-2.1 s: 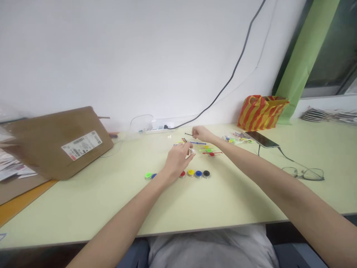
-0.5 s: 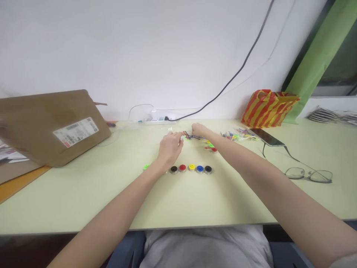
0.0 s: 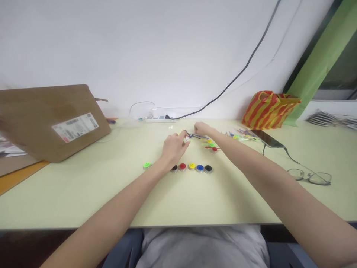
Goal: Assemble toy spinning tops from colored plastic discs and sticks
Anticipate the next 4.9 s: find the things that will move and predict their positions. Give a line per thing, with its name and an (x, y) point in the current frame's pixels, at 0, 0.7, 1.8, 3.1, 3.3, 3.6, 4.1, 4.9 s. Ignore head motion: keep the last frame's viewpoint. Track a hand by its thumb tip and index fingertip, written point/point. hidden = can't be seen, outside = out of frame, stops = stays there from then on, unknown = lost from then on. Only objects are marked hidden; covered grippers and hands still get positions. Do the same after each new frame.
white plastic disc: (187, 139) (190, 141) (200, 146) (203, 144) (203, 144) (201, 140) (205, 144) (208, 140)
white plastic stick: hidden hidden (200, 142) (200, 141) (198, 141) (191, 136) (197, 142) (202, 140)
left hand: (188, 142)/(187, 138) (193, 144)/(190, 142) (199, 148)/(196, 149) (208, 144)/(207, 152) (207, 144)/(205, 153) (206, 140)/(206, 143) (211, 145)/(211, 147) (207, 139)/(208, 146)
right hand: (195, 133)/(196, 132) (200, 132)/(200, 132) (201, 147)/(205, 145) (207, 140)/(205, 142) (207, 140)/(205, 143) (206, 144)/(200, 137) (208, 142)/(204, 143) (208, 139)/(206, 140)

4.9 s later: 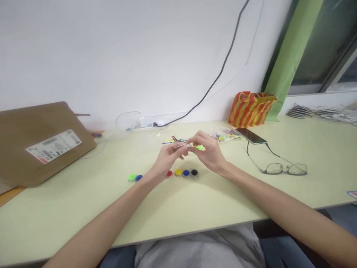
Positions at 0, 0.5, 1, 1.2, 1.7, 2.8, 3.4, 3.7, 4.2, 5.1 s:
white plastic disc: (189, 147) (186, 147) (195, 152) (198, 154) (213, 161) (213, 164) (202, 158) hidden hidden (201, 158)
white plastic stick: (184, 147) (185, 146) (192, 152) (194, 154) (209, 162) (210, 164) (199, 156) hidden hidden (199, 159)
black plastic disc: (194, 173) (194, 173) (194, 173) (194, 173) (194, 173) (194, 173) (194, 173) (194, 173) (196, 173) (189, 151)
left hand: (187, 146)/(190, 152) (184, 144)/(186, 151) (191, 151)/(191, 158) (191, 153)/(191, 157) (184, 147)/(186, 154) (184, 146)/(186, 152) (187, 155)/(189, 160) (187, 158)/(189, 163) (185, 157)/(185, 162) (192, 154)/(195, 154)
right hand: (189, 146)/(188, 146) (187, 150)/(185, 148) (196, 151)/(197, 154) (199, 155)/(199, 156) (214, 165)/(212, 162) (214, 165)/(214, 163) (205, 158)/(204, 158) (198, 164)/(198, 165) (198, 174)/(198, 176) (191, 152)/(191, 152)

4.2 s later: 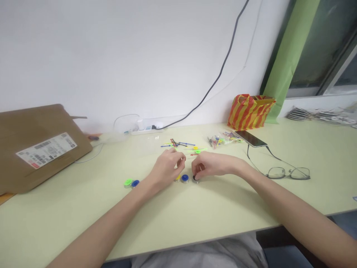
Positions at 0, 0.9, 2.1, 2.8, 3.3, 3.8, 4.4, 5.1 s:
black plastic stick: (182, 144) (182, 144) (180, 145) (175, 134) (187, 140) (188, 149) (187, 155) (186, 157)
black plastic disc: (195, 178) (188, 155) (171, 154) (170, 154) (180, 150) (186, 156) (188, 158) (188, 160)
left hand: (183, 161)/(184, 166) (191, 159)/(193, 158) (173, 158)/(168, 163) (173, 157)/(167, 162) (181, 155)/(178, 157) (185, 161)/(185, 160) (186, 162)/(187, 162) (187, 165)/(188, 164)
right hand: (197, 179)/(197, 181) (190, 156)/(190, 156) (182, 145)/(180, 144) (176, 135)/(175, 136) (185, 139)/(188, 140) (188, 150)/(191, 152) (187, 154)/(191, 157) (186, 156)/(189, 158)

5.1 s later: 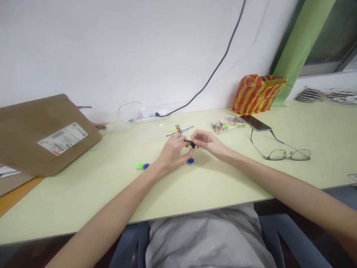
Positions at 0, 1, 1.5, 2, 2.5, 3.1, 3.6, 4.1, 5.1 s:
black plastic stick: (190, 141) (189, 142) (189, 144) (189, 144) (189, 144) (190, 142) (191, 142) (191, 142) (204, 133)
black plastic disc: (193, 144) (191, 145) (191, 146) (191, 147) (192, 145) (191, 143) (192, 143) (193, 143) (213, 132)
left hand: (191, 149)/(192, 148) (190, 148)/(190, 148) (190, 150)/(191, 149) (191, 150)/(190, 149) (191, 149)/(191, 149) (191, 147)/(192, 145) (192, 147)/(190, 147) (193, 147)/(191, 147) (211, 171)/(206, 164)
right hand: (191, 140)/(193, 142) (192, 142)/(193, 144) (191, 144)/(192, 146) (191, 144)/(192, 146) (191, 142)/(194, 144) (192, 139)/(195, 141) (193, 140)/(195, 142) (193, 141)/(195, 143) (206, 137)/(212, 137)

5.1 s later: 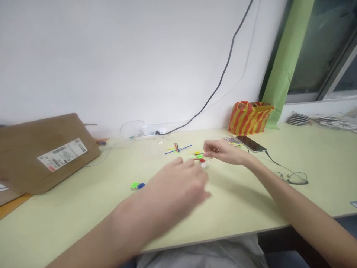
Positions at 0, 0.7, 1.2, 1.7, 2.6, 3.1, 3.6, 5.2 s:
black plastic stick: (202, 153) (211, 177) (208, 175) (212, 172) (208, 174) (208, 171) stops
black plastic disc: (211, 153) (216, 174) (214, 174) (213, 172) (210, 173) stops
blue plastic disc: (188, 182) (188, 182) (188, 182) (188, 182) (188, 182) (188, 182) (191, 184) (176, 156)
right hand: (204, 157)/(210, 157) (217, 180)/(217, 176) (214, 179)/(216, 172) (213, 178)/(216, 171) (214, 174)/(213, 173) (203, 172)/(205, 171) (192, 186)/(192, 188) unknown

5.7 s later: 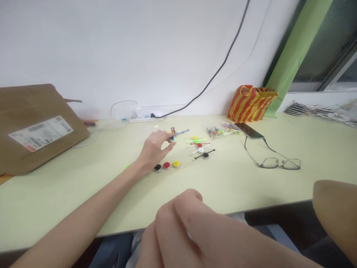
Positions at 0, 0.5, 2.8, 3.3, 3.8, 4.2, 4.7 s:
blue plastic disc: (172, 139) (170, 138) (178, 137) (180, 139) (181, 140) (182, 140) (185, 142)
blue plastic stick: (182, 132) (182, 132) hidden hidden (158, 154) (186, 132) (185, 139)
left hand: (174, 142)/(176, 137) (170, 140)/(175, 137) (177, 142)/(178, 137) (177, 143)/(179, 138) (176, 142)/(178, 138) (182, 144)/(183, 139) (186, 145)/(185, 142)

